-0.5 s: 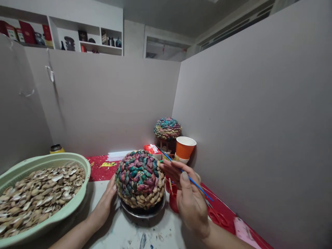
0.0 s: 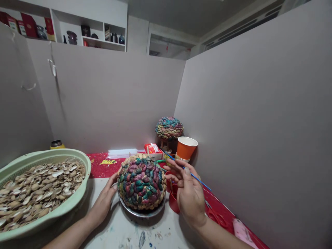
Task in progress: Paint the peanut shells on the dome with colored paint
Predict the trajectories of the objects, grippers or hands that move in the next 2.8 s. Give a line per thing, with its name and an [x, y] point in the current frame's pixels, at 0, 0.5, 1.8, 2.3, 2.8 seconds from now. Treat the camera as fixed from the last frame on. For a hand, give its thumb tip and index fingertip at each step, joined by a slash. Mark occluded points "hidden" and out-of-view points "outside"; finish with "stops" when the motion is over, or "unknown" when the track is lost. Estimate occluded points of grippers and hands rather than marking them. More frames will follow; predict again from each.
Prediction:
blue paintbrush: [186, 169] [185, 169] [191, 179] [187, 179] [189, 178]
left hand: [116, 182]/[119, 173] [116, 185]/[119, 180] [107, 179]/[103, 171] [101, 182]/[102, 171] [105, 177]/[105, 167]
right hand: [184, 165]/[176, 163] [185, 166]/[176, 163] [190, 174]/[177, 169] [187, 175]/[174, 170] [190, 174]/[177, 169]

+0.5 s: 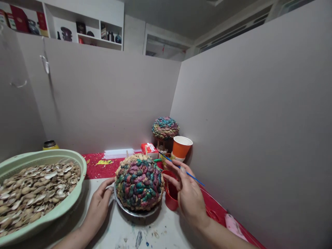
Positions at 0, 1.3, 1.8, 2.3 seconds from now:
blue paintbrush: [181, 168] [187, 178] [183, 179] [185, 178]
left hand: [113, 186]/[116, 181] [104, 180]/[99, 172] [97, 184]/[98, 172] [101, 179]/[102, 168]
right hand: [181, 166]/[172, 162] [186, 173]/[173, 169] [183, 174]/[170, 170] [186, 173]/[173, 168]

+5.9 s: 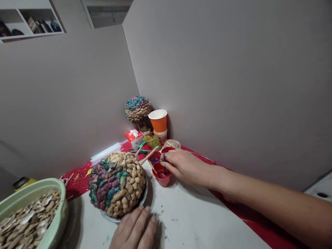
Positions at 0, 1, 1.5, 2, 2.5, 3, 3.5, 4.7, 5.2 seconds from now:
blue paintbrush: [164, 163] [179, 155] [175, 156] [156, 163] [156, 164] [158, 164] [160, 165] [164, 167] [167, 167]
left hand: [148, 233]/[153, 221] [140, 228]/[149, 218] [141, 230]/[149, 219] [139, 230]/[149, 219] [139, 230]/[149, 219] [140, 229]/[149, 218] [140, 229]/[149, 219] [139, 225]/[150, 218] unknown
right hand: [163, 163]/[168, 170] [174, 150]/[177, 153] [175, 151]/[177, 152] [158, 155]/[161, 160] [157, 156]/[159, 162] [162, 155]/[165, 161] [163, 160]/[162, 163] [162, 165]/[162, 167] [165, 164]/[162, 162]

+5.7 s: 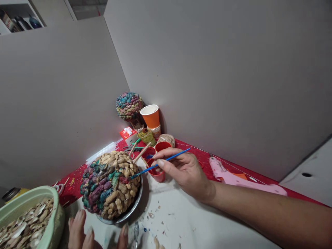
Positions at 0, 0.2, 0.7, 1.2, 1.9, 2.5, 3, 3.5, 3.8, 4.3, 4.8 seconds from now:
blue paintbrush: [158, 164] [160, 167] [158, 177] [162, 186] [162, 190] [166, 195] [167, 201] [165, 181] [162, 181] [161, 184] [164, 189]
left hand: [119, 214]/[88, 234] [114, 214]/[89, 230] [113, 208]/[90, 217] [123, 221]/[131, 219] [123, 216]/[130, 211] [121, 213]/[128, 210] [120, 215]/[128, 210] [121, 217]/[129, 213] [122, 216]/[130, 214] [125, 221]/[132, 215] [127, 220]/[132, 214]
right hand: [153, 163]/[153, 161] [156, 165]/[154, 163] [155, 175]/[149, 173] [157, 187]/[150, 188] [159, 194]/[151, 196] [159, 197]/[152, 199] [163, 203]/[150, 205] [160, 179]/[154, 184] [157, 182]/[151, 183] [152, 189]/[147, 186] [157, 191]/[149, 192]

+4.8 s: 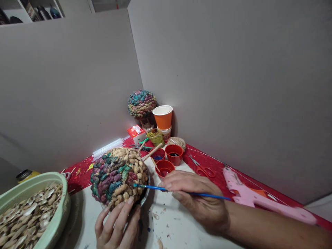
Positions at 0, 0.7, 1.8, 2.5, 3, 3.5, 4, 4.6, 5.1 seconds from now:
blue paintbrush: [182, 192] [179, 198] [186, 203] [187, 210] [183, 207] [209, 177] [173, 159] [174, 157] [182, 145]
right hand: [174, 193]/[164, 193] [174, 200]/[162, 197] [175, 202]/[162, 201] [174, 210]/[162, 205] [174, 209]/[160, 204] [193, 171]/[188, 179] [166, 156]/[172, 165] [165, 156]/[170, 165] [171, 138]/[178, 145]

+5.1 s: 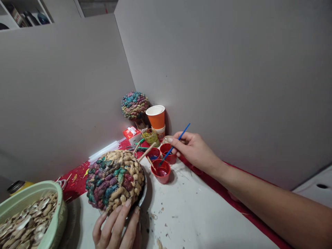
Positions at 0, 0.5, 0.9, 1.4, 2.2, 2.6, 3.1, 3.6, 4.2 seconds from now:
blue paintbrush: [174, 145] [161, 163] [159, 167] [160, 166] [160, 168] [161, 166] [163, 165] [168, 169] [172, 169]
right hand: [163, 138]/[171, 145] [158, 159]/[160, 163] [155, 164]/[156, 167] [156, 160]/[160, 169] [155, 164]/[157, 172] [158, 162]/[157, 169] [159, 164]/[160, 165] [157, 171]/[160, 174] [161, 171]/[163, 175]

